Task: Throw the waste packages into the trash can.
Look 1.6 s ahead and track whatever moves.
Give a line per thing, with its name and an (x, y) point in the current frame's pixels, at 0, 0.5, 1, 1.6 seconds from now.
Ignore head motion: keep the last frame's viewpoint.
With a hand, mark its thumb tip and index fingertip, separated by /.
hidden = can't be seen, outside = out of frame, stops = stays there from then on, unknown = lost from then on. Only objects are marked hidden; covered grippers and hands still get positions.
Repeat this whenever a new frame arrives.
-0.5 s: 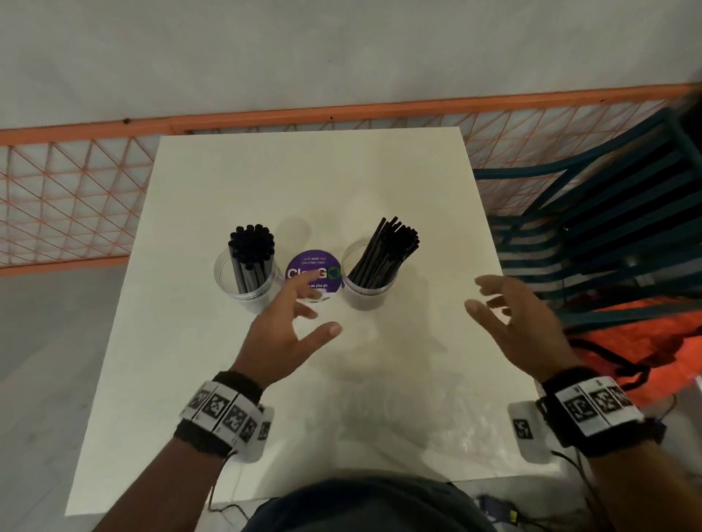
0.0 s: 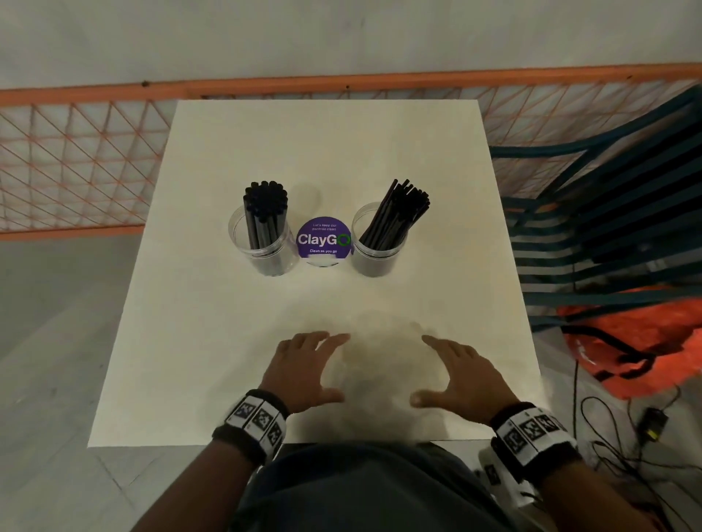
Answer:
clear plastic packaging: (382, 373) (418, 378) (450, 387) (537, 505)
left hand: (348, 399)/(346, 332) (400, 355)/(414, 339) (440, 369)/(443, 343) (496, 511)/(519, 491)
right hand: (409, 398)/(424, 335) (433, 346)/(418, 328) (439, 401)/(464, 343) (497, 518)/(514, 472)

